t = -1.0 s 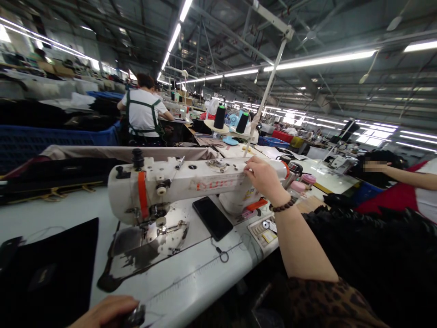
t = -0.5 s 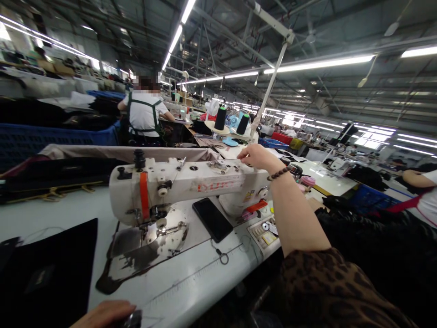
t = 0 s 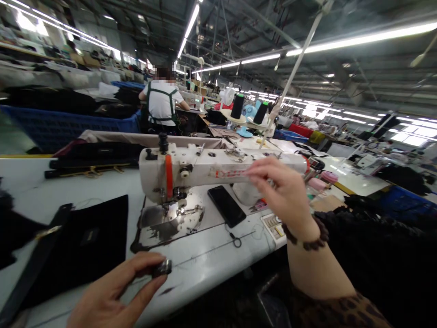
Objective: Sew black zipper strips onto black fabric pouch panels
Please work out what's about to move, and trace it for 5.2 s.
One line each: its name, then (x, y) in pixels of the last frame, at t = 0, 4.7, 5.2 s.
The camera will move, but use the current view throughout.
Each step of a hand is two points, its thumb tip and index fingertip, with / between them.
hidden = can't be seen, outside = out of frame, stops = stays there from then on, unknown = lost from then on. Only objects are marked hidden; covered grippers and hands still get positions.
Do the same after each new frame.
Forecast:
black fabric pouch panel with zipper strip: (81, 242) (81, 242) (111, 251)
metal magnetic seam guide: hidden (174, 275) (163, 279)
left hand: (162, 278)/(157, 262) outside (108, 305)/(131, 275)
right hand: (251, 179)/(242, 179) (177, 276)/(180, 282) (165, 282)/(161, 268)

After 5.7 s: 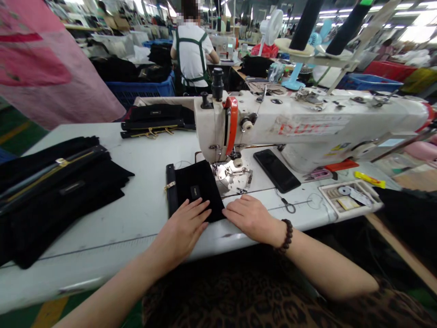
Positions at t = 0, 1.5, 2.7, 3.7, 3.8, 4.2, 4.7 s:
black fabric pouch panel with zipper strip: (195, 190) (198, 180) (199, 167) (196, 186) (197, 187) (198, 188) (198, 197)
metal magnetic seam guide: hidden hidden (221, 183) (221, 191) stops
left hand: (206, 224)/(212, 211) (204, 195)/(208, 191) (193, 190)/(211, 183) (187, 219)/(211, 208) (188, 220)/(212, 209) (191, 220)/(212, 212) (188, 230)/(208, 223)
right hand: (229, 215)/(225, 215) (227, 213)/(223, 198) (221, 207)/(217, 188) (220, 204)/(214, 184) (220, 206)/(214, 187) (220, 204)/(215, 181) (220, 199)/(219, 182)

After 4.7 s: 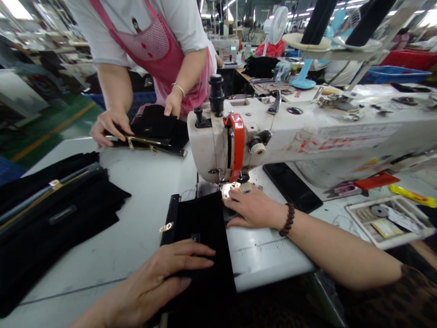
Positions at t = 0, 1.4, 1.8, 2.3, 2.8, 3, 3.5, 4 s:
black fabric pouch panel with zipper strip: (197, 239) (202, 253) (199, 255) (197, 257) (189, 258) (186, 260) (190, 251) (182, 229)
left hand: (187, 277)/(211, 266) (178, 313)/(219, 306) (164, 310)/(195, 327) (166, 311)/outside (171, 302)/(186, 301) (189, 213)/(191, 205) (202, 194)/(202, 199) (203, 196)/(212, 191)
right hand: (226, 226)/(224, 203) (232, 210)/(217, 208) (228, 217)/(224, 219) (218, 216)/(214, 217) (221, 215)/(216, 222) (222, 213)/(217, 220) (228, 209)/(217, 200) (223, 224)/(209, 220)

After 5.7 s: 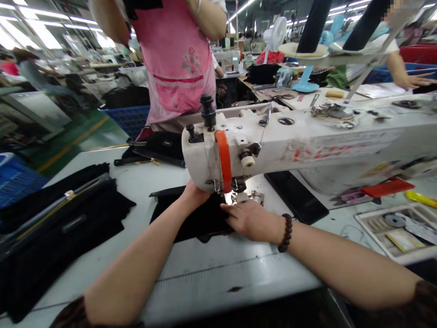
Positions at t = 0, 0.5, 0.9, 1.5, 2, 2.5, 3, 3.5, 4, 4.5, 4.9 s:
black fabric pouch panel with zipper strip: (197, 215) (196, 216) (196, 216) (195, 217) (180, 204) (180, 203) (183, 204) (182, 205) (181, 202) stops
metal magnetic seam guide: hidden hidden hidden hidden hidden (250, 212) (241, 212) (234, 213) stops
left hand: (213, 181)/(216, 181) (216, 180)/(218, 180) (221, 178)/(220, 176) (214, 181)/(217, 180) (217, 229)/(222, 206) (211, 213)/(221, 208) (212, 221)/(223, 217) (213, 222)/(224, 218) (214, 220)/(224, 217) (215, 222)/(224, 218) (212, 217)/(222, 214)
right hand: (228, 221)/(230, 222) (230, 223)/(232, 225) (230, 223)/(230, 225) (229, 223)/(229, 224) (229, 225)/(230, 225) (249, 223)/(243, 213) (244, 220)/(242, 209) (234, 211)/(234, 205) (228, 244)/(225, 232) (228, 244)/(225, 234) (228, 248)/(221, 231)

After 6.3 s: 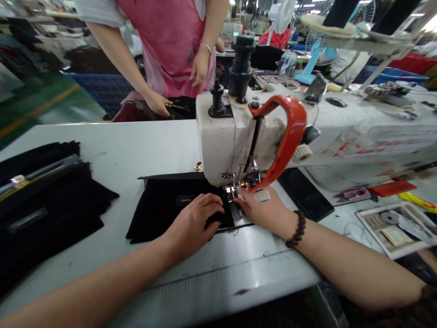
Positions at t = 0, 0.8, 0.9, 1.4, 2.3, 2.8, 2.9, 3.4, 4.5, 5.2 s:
black fabric pouch panel with zipper strip: (178, 201) (181, 198) (183, 199) (181, 199) (179, 200) (180, 202) (180, 202) (182, 202) (180, 192) (180, 192)
left hand: (216, 220)/(225, 217) (224, 217)/(232, 217) (225, 221)/(232, 220) (223, 219)/(231, 219) (225, 222)/(231, 220) (228, 226)/(231, 221) (227, 226)/(232, 220) (226, 225)/(231, 222) (219, 208)/(227, 210) (221, 214)/(230, 214)
right hand: (238, 196)/(236, 194) (234, 235)/(231, 224) (235, 236)/(233, 226) (234, 236)/(233, 224) (236, 221)/(242, 225) (240, 220)/(244, 222) (245, 219)/(246, 221) (239, 223)/(238, 222) (237, 210)/(235, 208) (236, 216)/(233, 214)

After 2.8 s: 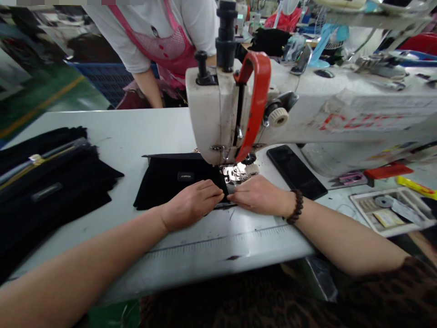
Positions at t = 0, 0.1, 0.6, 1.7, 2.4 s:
left hand: (221, 202)/(225, 198) (221, 202)/(226, 198) (220, 202)/(225, 199) (214, 187)/(222, 190) (216, 192)/(224, 193)
right hand: (234, 198)/(238, 201) (238, 197)/(240, 200) (232, 200)/(233, 200) (232, 189)/(230, 189) (230, 195)/(229, 194)

